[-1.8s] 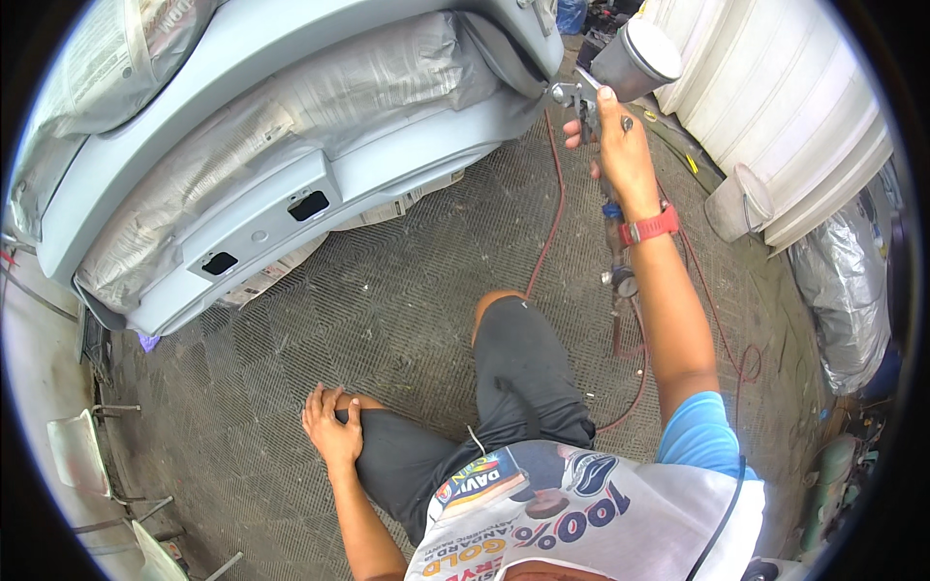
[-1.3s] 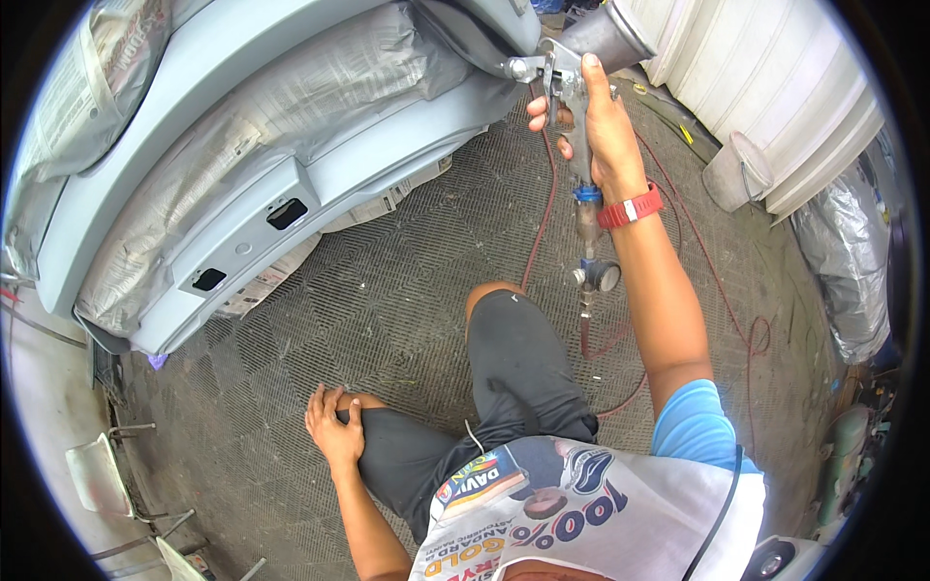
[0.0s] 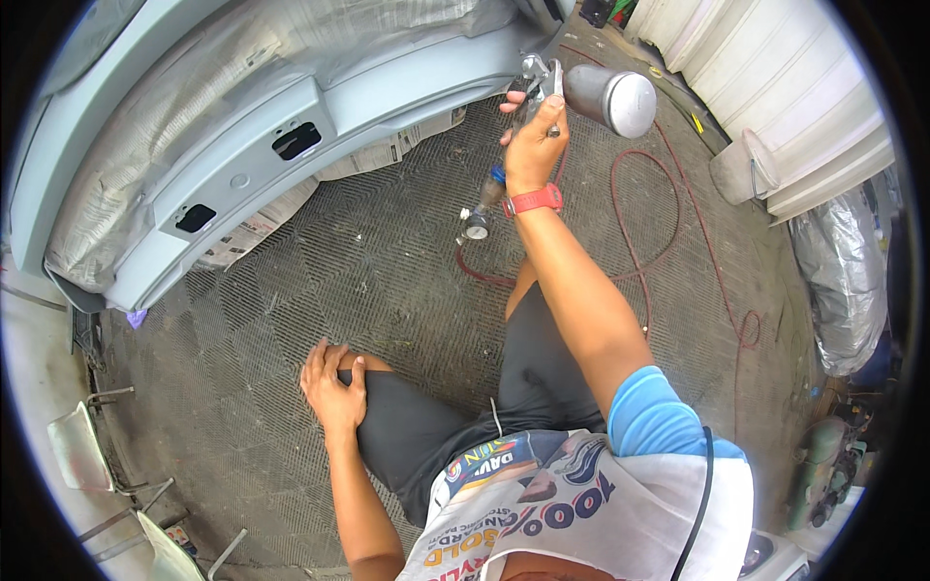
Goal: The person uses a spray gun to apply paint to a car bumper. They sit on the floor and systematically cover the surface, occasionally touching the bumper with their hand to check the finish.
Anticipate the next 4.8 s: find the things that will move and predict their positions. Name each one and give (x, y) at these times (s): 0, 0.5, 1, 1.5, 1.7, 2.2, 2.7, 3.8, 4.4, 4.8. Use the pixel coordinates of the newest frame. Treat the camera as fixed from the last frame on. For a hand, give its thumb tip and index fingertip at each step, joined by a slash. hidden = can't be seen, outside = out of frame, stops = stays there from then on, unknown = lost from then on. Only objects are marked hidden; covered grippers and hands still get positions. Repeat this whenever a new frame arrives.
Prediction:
metal spray gun with paint cup and air hose: (543, 90) (561, 88) (522, 62) (540, 50) (554, 74) (552, 85) (551, 73) (572, 86) (579, 88) (557, 80)
left hand: (357, 362)/(342, 348) (355, 353)/(342, 342) (358, 343)/(346, 333) (360, 340)/(349, 329) (360, 341)/(349, 330) (363, 340)/(351, 331) (366, 338)/(353, 329) (368, 338)/(356, 328) stops
right hand: (559, 94)/(535, 78) (575, 84)/(550, 82) (548, 67)/(507, 57) (578, 57)/(514, 51) (581, 78)/(533, 75) (571, 87)/(536, 83) (580, 81)/(532, 70) (593, 89)/(554, 86) (600, 86)/(562, 83) (591, 86)/(535, 76)

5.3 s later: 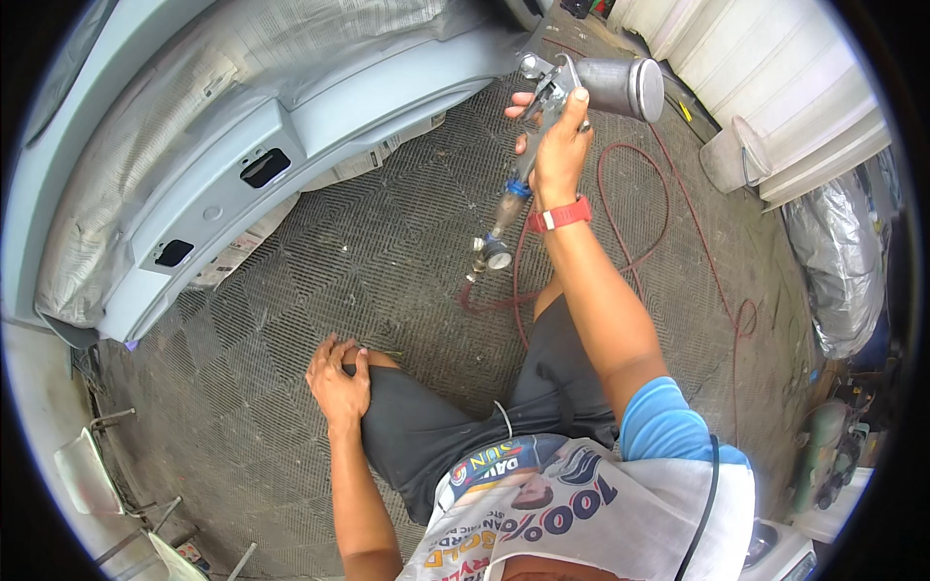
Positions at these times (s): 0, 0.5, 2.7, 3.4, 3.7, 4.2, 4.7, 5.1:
metal spray gun with paint cup and air hose: (557, 87) (578, 88) (555, 76) (417, 108) (530, 66) (554, 80) (426, 146) (570, 84)
left hand: (361, 354)/(348, 344) (359, 364)/(347, 353) (387, 351)/(366, 338) (394, 333)/(375, 319) (392, 333)/(375, 318) (391, 333)/(373, 318) (402, 325)/(383, 309) (406, 324)/(390, 308)
right hand: (586, 90)/(539, 83) (601, 80)/(561, 82) (577, 59)/(532, 72) (432, 72)/(392, 115) (555, 42)/(511, 74) (577, 58)/(536, 88) (441, 111)/(410, 144) (594, 63)/(554, 92)

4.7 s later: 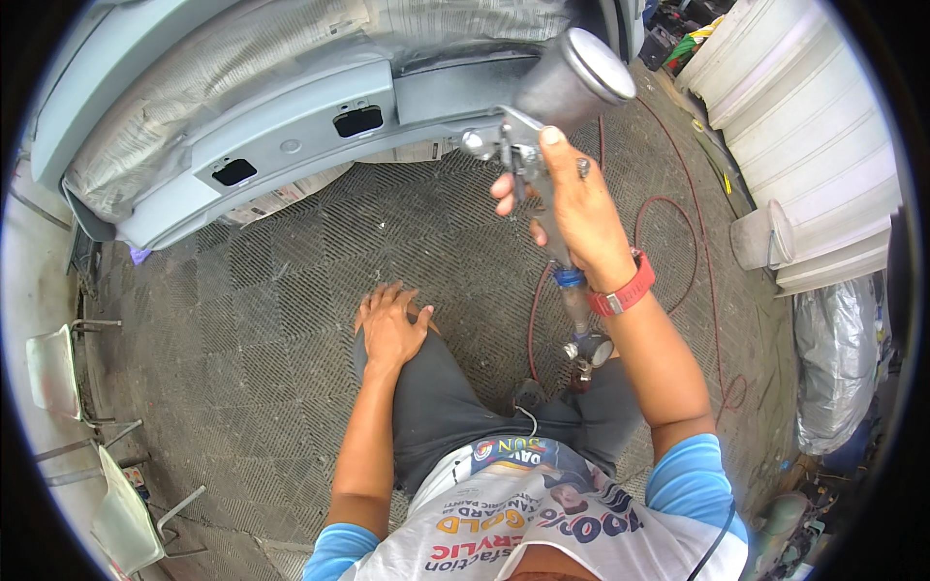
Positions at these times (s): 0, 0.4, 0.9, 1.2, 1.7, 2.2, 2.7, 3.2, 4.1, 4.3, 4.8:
metal spray gun with paint cup and air hose: (523, 150) (646, 133) (656, 146) (604, 179) (514, 202) (564, 180) (635, 165) (622, 161) (630, 149) (599, 153) (598, 143)
left hand: (426, 311)/(412, 291) (431, 311)/(418, 291) (426, 315)/(412, 295) (416, 316)/(402, 298) (405, 319)/(391, 301) (397, 324)/(382, 307) (401, 332)/(388, 313) (380, 359)/(368, 339) (527, 350)/(475, 314) (531, 346)/(501, 316) (496, 312)/(483, 295)
right hand: (551, 124)/(504, 143) (672, 122)/(629, 137) (670, 142)/(642, 145) (620, 190)/(595, 163) (520, 224)/(508, 176) (575, 197)/(563, 161) (648, 167)/(627, 155) (628, 165)/(617, 149) (631, 155)/(630, 141) (603, 160)/(592, 146) (609, 150)/(586, 138)

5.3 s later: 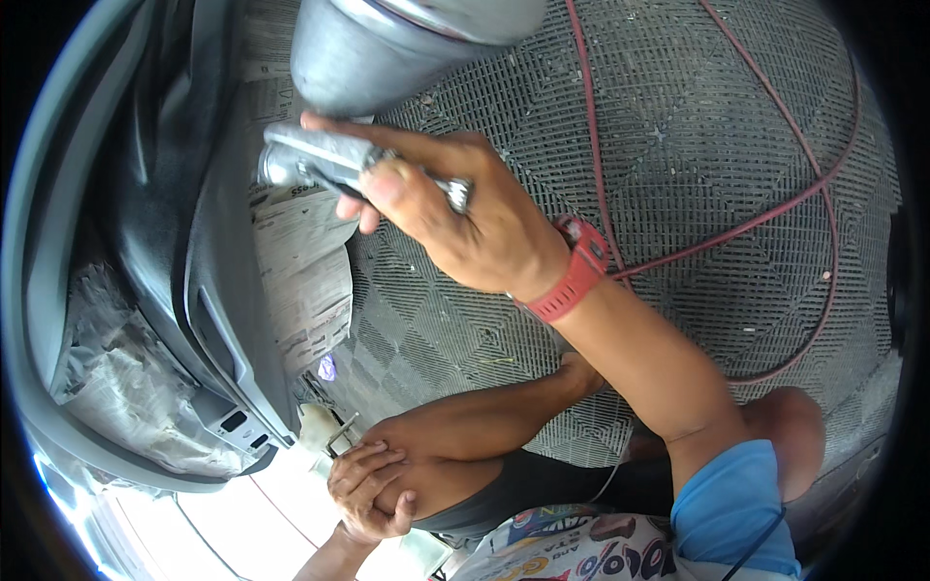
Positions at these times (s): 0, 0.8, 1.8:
metal spray gun with paint cup and air hose: (334, 153) outside outside
left hand: (416, 488)/(404, 469) (403, 472)/(396, 450) (406, 465)/(395, 440)
right hand: (359, 180)/(317, 139) outside outside

